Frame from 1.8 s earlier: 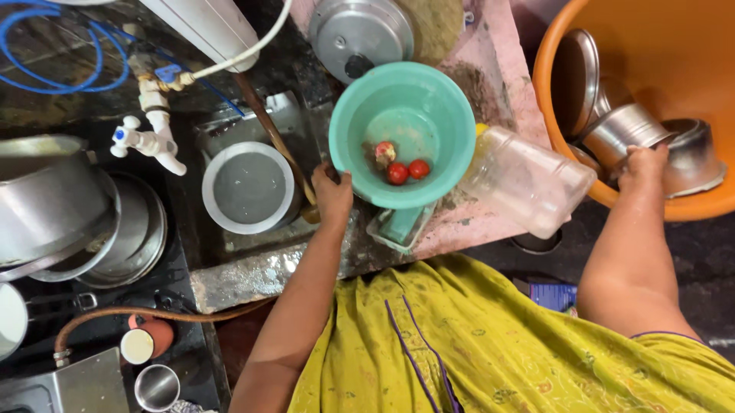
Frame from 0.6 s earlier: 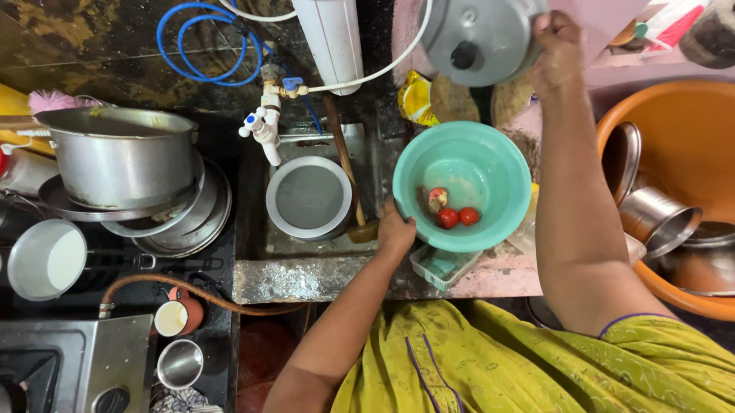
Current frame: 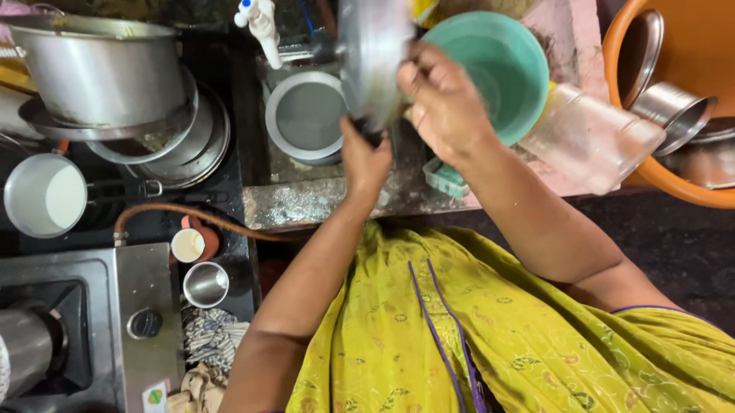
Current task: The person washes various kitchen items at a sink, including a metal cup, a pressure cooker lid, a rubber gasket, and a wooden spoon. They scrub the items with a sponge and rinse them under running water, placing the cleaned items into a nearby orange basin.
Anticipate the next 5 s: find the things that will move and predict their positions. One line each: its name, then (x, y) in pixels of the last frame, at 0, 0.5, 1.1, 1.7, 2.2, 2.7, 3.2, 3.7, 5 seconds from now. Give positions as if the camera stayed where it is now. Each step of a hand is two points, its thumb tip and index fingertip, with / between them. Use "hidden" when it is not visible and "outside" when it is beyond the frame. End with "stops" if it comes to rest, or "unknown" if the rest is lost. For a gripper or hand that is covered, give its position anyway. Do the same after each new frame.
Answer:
metal pressure cooker lid: (373, 57) (323, 132) (308, 158) (225, 165) (290, 162) (304, 157) (303, 161) (292, 151) (296, 160)
black rubber gasket ring: hidden (301, 141) (288, 164) (302, 124) (269, 128) stops
green scrub pad: (449, 177) (449, 177) (449, 177) (442, 173) (437, 170) (317, 135) (289, 137) (285, 189) (306, 86)
left hand: (386, 130)/(348, 110) (344, 214)/(339, 207) (330, 222)/(331, 214) (255, 220)/(251, 209) (291, 225)/(291, 205) (308, 224)/(306, 203) (307, 226)/(302, 205) (308, 218)/(303, 199) (299, 234)/(294, 214)
right hand: (411, 77)/(400, 61) (297, 192)/(305, 175) (286, 200)/(293, 192) (332, 164)/(329, 138) (422, 184)/(443, 172) (327, 143)/(316, 126) (303, 145)/(281, 137) (287, 186)/(288, 182) (320, 91)/(319, 82)

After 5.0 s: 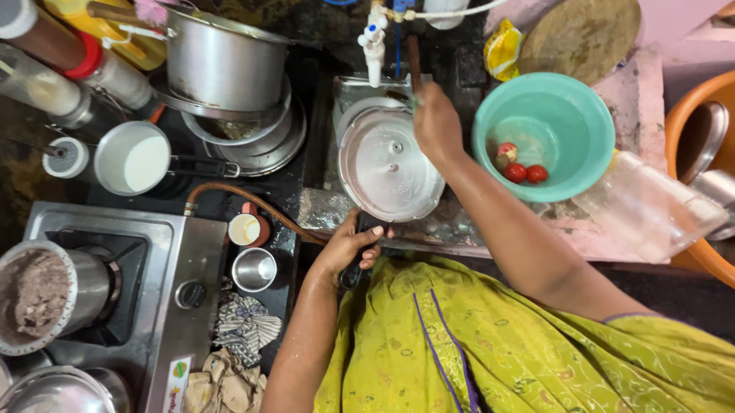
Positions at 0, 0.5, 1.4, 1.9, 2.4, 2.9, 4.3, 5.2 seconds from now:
metal pressure cooker lid: (393, 163) (369, 151) (416, 161) (401, 180) (388, 156) (377, 161) (398, 196) (389, 146)
green scrub pad: (415, 101) (440, 101) (424, 73) (405, 153) (397, 196) (382, 191) (401, 152) (448, 138)
left hand: (380, 231)/(375, 212) (367, 221)/(361, 204) (378, 147)/(374, 143) (341, 147)/(356, 154) (310, 132)/(342, 135) (298, 140)/(329, 141) (324, 155)/(361, 155) (326, 170)/(347, 154)
right hand: (424, 108)/(425, 101) (442, 97)/(441, 89) (431, 62)/(431, 81) (396, 159)/(397, 148) (404, 214)/(385, 203) (394, 217)/(379, 187) (407, 164)/(388, 153) (452, 140)/(447, 130)

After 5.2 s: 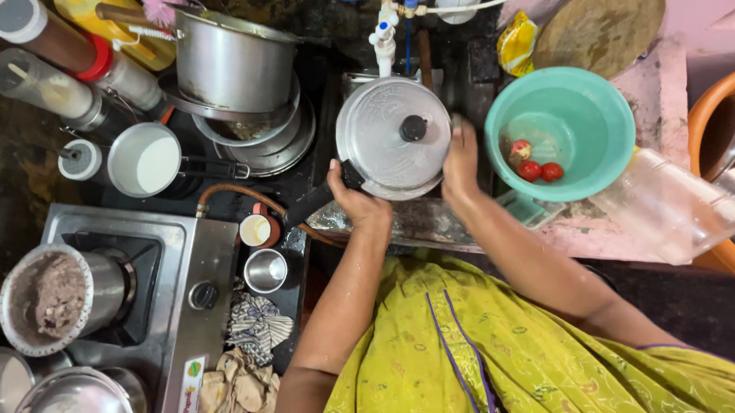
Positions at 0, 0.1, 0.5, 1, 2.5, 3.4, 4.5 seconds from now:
metal pressure cooker lid: (393, 138) (391, 136) (402, 134) (400, 148) (396, 118) (390, 120) (456, 97)
green scrub pad: (452, 128) (453, 117) (367, 159) (359, 162) hidden hidden hidden
left hand: (329, 164)/(349, 147) (323, 158)/(349, 141) (338, 137)/(365, 132) (399, 171)/(389, 155) (349, 100)/(365, 98) (326, 104)/(353, 104) (371, 95)/(384, 100)
right hand: (456, 130)/(451, 120) (459, 124)/(457, 108) (390, 174)/(366, 159) (362, 160)/(334, 125) (383, 50)/(391, 24) (341, 89)/(344, 79) (496, 56)/(486, 56)

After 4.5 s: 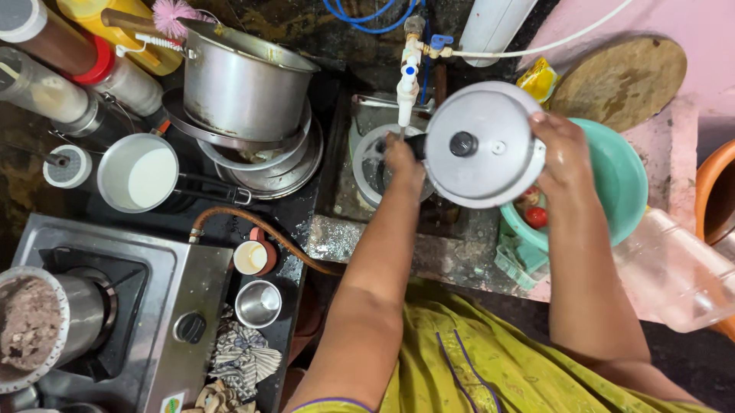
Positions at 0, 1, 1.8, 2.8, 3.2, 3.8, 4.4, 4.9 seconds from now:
metal pressure cooker lid: (483, 145) (429, 166) (378, 166) (413, 157) (441, 131) (445, 161) (397, 142) (371, 180)
left hand: (394, 130)/(406, 135) (375, 123)/(399, 135) (329, 180)/(336, 172) (359, 152)/(363, 146) (393, 140)/(406, 141) (403, 129)/(410, 140) (356, 146)/(357, 143) (334, 202)/(320, 188)
right hand: (533, 117)/(521, 114) (461, 212)/(445, 201) (387, 175)/(386, 172) (456, 145)/(452, 143) (460, 129)/(482, 104) (487, 197)/(486, 178) (433, 128)/(435, 116) (412, 152)/(406, 152)

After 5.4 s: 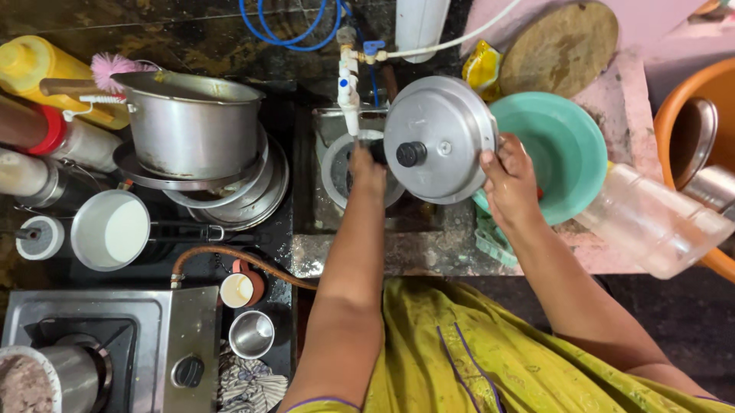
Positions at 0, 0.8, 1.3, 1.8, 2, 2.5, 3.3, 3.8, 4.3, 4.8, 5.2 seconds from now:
metal pressure cooker lid: (440, 140) (366, 172) (351, 170) (338, 170) (340, 176) (391, 178) outside outside (719, 153) stops
black rubber gasket ring: hidden hidden hidden hidden hidden (408, 181) (408, 181) (408, 181) (399, 169) (398, 173) (432, 177)
green scrub pad: hidden hidden hidden hidden hidden hidden hidden hidden (514, 230) (496, 231) (454, 162)
white tap handle with blue dot: (347, 80) (347, 80) (347, 80) (332, 89) (354, 84) stops
left hand: (355, 139)/(366, 137) (301, 185)/(322, 186) (289, 204)/(303, 194) (263, 206)/(280, 193) (279, 196)/(284, 189) (393, 194)/(396, 189) (673, 242)/(719, 213) (509, 183)/(512, 174) (414, 219)/(414, 205) (409, 205)/(409, 199) (410, 179)/(406, 171)
right hand: (483, 155)/(483, 137) (369, 170)/(361, 164) (369, 114)/(366, 112) (326, 95)/(333, 71) (371, 91)/(368, 87) (404, 166)/(401, 182) outside outside unknown

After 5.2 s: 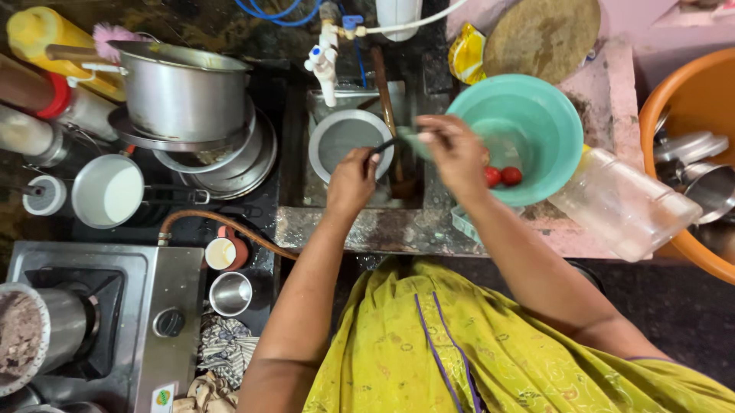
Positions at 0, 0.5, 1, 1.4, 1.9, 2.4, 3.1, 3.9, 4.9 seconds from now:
black rubber gasket ring: (390, 151) (355, 188) (353, 166) (356, 158) (351, 166) (346, 153) (355, 143) (321, 138) (367, 129)
green scrub pad: (415, 140) (367, 144) (365, 141) (394, 141) (474, 170) hidden hidden hidden hidden
left hand: (374, 155)/(372, 148) (359, 141)/(359, 153) (337, 129)/(340, 151) (318, 127)/(326, 151) (334, 131)/(339, 148) (354, 109)/(356, 115) (357, 100)/(356, 106) (299, 113)/(297, 120) (344, 97)/(354, 111)
right hand: (423, 140)/(419, 126) (378, 149)/(364, 131) (379, 150)/(371, 141) (397, 140)/(390, 125) (472, 174)/(467, 155) (333, 71)/(341, 40) (350, 70)/(353, 74) (328, 101)/(328, 114) (371, 78)/(380, 98)

